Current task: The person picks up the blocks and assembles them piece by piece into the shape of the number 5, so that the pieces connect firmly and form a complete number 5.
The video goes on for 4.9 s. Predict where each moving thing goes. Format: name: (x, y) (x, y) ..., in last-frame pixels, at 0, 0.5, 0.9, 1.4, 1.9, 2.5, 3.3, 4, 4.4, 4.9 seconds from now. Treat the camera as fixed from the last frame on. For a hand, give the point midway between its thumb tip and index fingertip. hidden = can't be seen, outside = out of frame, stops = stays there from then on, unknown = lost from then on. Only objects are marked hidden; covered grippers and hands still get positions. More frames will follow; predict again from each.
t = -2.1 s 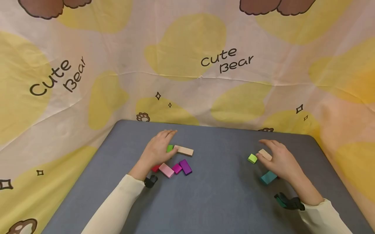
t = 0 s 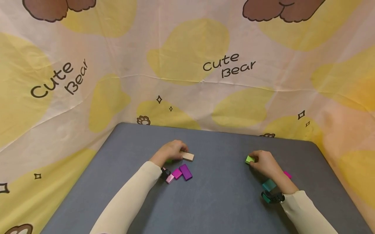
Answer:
small lime green square block: (250, 160) (236, 150) (231, 148) stops
long plain wooden block: (185, 156) (185, 155) (185, 155) (189, 154) (201, 147) (210, 146) (218, 147) stops
left hand: (183, 155) (184, 156) (184, 156) (187, 154) (200, 147) (210, 146) (217, 147) stops
right hand: (248, 160) (234, 150) (229, 147) stops

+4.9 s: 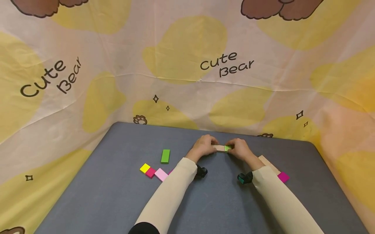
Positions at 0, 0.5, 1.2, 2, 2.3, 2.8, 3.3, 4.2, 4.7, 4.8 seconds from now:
purple rectangular block: (183, 175) (183, 175) (183, 175) (183, 175) (183, 175) (182, 172) (182, 173) (188, 164) (196, 154) (198, 153)
left hand: (215, 146) (212, 143) (199, 153) (186, 166) (184, 171) (183, 173) (181, 172) (189, 165) (197, 155) (198, 154)

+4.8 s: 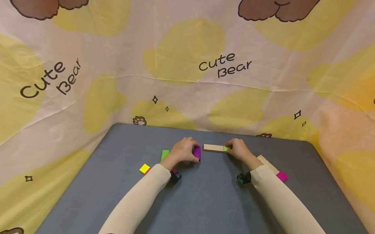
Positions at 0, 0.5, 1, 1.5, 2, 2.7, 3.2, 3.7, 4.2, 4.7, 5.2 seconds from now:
left hand: (197, 154) (199, 152) (200, 151) (200, 151) (200, 150) (200, 150) (198, 150) (184, 150) (172, 157) (165, 159) (165, 157)

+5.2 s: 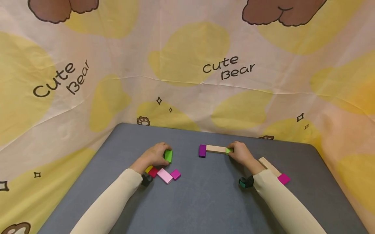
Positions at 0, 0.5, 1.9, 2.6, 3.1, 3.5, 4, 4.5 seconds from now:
green rectangular block: (168, 156) (175, 155) (198, 162) stops
left hand: (169, 157) (175, 156) (198, 163) stops

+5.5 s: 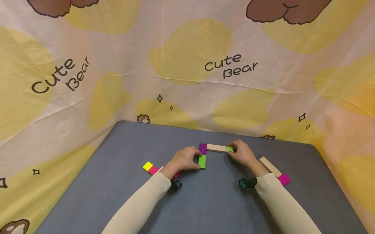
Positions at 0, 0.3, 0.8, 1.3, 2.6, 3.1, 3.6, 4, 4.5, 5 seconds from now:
long plain wooden block: (271, 167) (271, 167) (271, 167) (271, 167) (267, 166) (253, 164) (238, 166) (228, 168) (218, 171) (216, 171)
right hand: (226, 149) (230, 147) (251, 151) (260, 157) (260, 163) (248, 161) (233, 164) (222, 168) (212, 171) (210, 171)

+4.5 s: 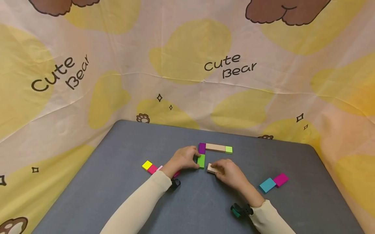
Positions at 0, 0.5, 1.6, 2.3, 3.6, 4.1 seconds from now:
right hand: (211, 170) (209, 170) (206, 169) (217, 169) (254, 177) (260, 182)

